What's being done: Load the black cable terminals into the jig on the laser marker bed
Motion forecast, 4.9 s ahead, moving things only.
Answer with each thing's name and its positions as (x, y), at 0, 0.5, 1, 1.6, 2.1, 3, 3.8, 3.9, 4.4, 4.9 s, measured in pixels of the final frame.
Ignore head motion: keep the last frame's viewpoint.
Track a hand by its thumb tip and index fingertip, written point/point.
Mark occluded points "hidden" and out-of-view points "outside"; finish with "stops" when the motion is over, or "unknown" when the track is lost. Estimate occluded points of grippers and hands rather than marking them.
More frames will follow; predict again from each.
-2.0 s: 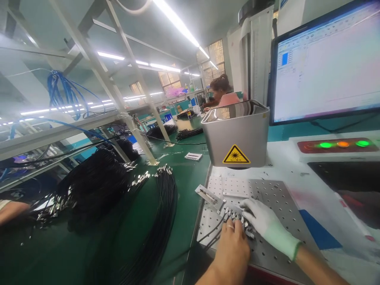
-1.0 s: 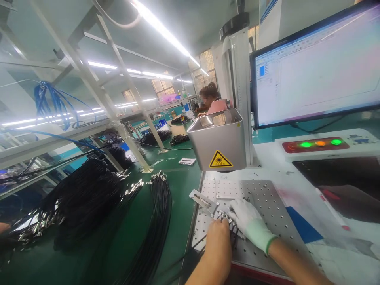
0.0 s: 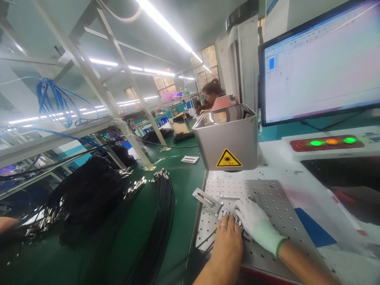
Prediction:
small bunch of black cables with metal terminals: (210, 239) (207, 241) (205, 245) (208, 238) (210, 239) (213, 237) (209, 241) (210, 242) (212, 240) (206, 246)
left hand: (237, 233)/(236, 222) (231, 239)/(232, 221) (228, 238)/(233, 225) (230, 239)/(231, 235) (232, 242)/(234, 237) (234, 243)/(236, 237) (230, 237)/(234, 233) (229, 237)/(233, 234) (232, 241)/(235, 235) (233, 238)/(233, 225)
right hand: (239, 209)/(237, 211) (234, 204)/(234, 209) (235, 204)/(236, 210) (230, 205)/(234, 208) stops

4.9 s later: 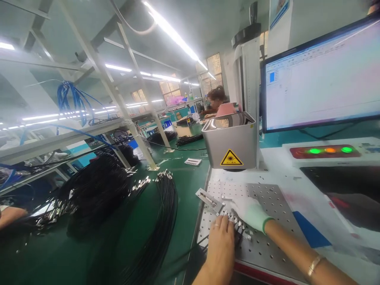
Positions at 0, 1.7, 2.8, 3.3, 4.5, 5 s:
slotted metal jig with hinged cover: (228, 212) (226, 213) (225, 212) (224, 213) (234, 216) (239, 208)
small bunch of black cables with metal terminals: (207, 241) (210, 241) (210, 239) (220, 237) hidden hidden
left hand: (233, 235)/(233, 223) (229, 232)/(231, 231) (232, 238)/(235, 233) (197, 198)/(198, 195) unknown
right hand: (231, 201)/(234, 206) (229, 206)/(234, 210) (229, 207)/(232, 209) (228, 207)/(232, 210) (245, 234)/(242, 229) (260, 220)/(250, 211)

